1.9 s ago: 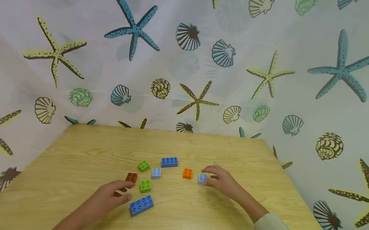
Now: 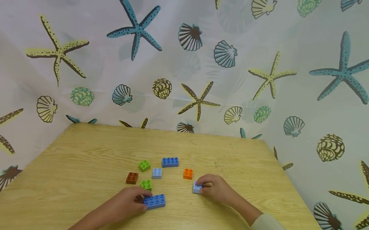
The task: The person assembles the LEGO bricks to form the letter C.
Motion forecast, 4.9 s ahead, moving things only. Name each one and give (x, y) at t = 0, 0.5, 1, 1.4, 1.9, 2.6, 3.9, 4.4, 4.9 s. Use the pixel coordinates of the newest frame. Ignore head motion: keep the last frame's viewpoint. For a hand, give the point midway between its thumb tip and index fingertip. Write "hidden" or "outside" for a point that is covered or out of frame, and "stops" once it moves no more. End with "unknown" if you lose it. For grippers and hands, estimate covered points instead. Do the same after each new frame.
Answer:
long blue brick: (155, 202) (163, 200) (169, 201) (173, 202) stops
light blue square brick: (197, 188) (193, 191) (189, 193) (187, 195) stops
left hand: (145, 194) (153, 192) (158, 192) (161, 192) (163, 192) (162, 192) (132, 168) (131, 170) (131, 171)
right hand: (187, 181) (183, 184) (179, 186) (178, 188) (176, 189) (174, 187) stops

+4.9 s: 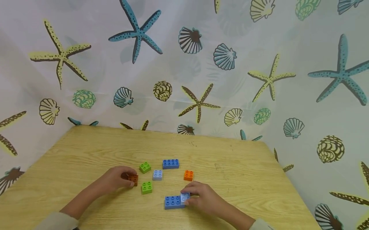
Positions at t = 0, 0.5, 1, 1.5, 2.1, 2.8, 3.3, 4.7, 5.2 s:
brown square brick: (133, 180) (135, 178) (147, 183) (158, 192) (163, 197) (165, 198) (165, 199) stops
left hand: (132, 173) (135, 171) (145, 175) (156, 184) (160, 189) (162, 190) (162, 190) (143, 177) (145, 179)

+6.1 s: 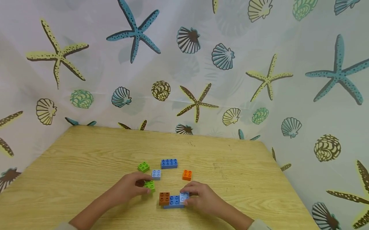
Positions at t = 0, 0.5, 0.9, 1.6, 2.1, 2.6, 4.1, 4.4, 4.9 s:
green square brick: (150, 186) (157, 189) (161, 193) (164, 194) (164, 194) (165, 198) stops
left hand: (147, 178) (154, 181) (158, 185) (161, 186) (162, 186) (156, 177) (151, 167) stops

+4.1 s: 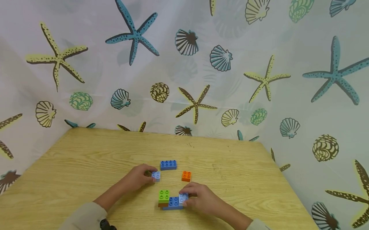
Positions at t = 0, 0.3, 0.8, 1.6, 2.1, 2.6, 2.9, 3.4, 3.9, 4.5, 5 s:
light blue square brick: (156, 176) (156, 176) (154, 178) (158, 181) (164, 188) (164, 190) stops
left hand: (150, 169) (151, 169) (150, 170) (154, 173) (159, 181) (160, 182) (159, 183) (160, 183) (160, 184) (156, 176) (141, 162)

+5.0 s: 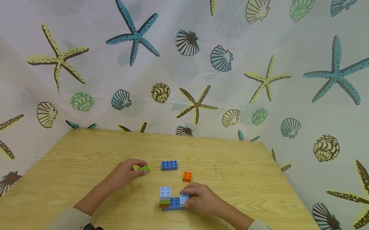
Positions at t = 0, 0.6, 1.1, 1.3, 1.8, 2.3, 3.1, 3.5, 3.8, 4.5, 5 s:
green square brick: (144, 169) (144, 168) (144, 169) (145, 169) (146, 170) (149, 170) (158, 176) (164, 185) (165, 189) stops
left hand: (142, 163) (138, 163) (139, 165) (139, 165) (141, 165) (144, 165) (153, 169) (158, 176) (159, 179) (160, 179) (156, 178)
right hand: (173, 191) (173, 191) (173, 191) (173, 191) (173, 191) (173, 190) (173, 191) (173, 190) (173, 190) (172, 187) (161, 179)

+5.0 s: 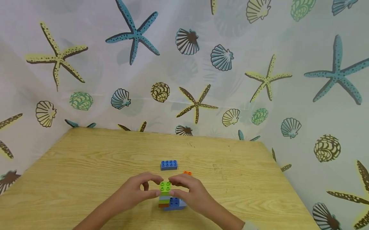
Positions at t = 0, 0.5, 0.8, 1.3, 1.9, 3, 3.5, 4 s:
right hand: (160, 178) (159, 180) (159, 180) (160, 179) (166, 160) (162, 161) (165, 159) (167, 162)

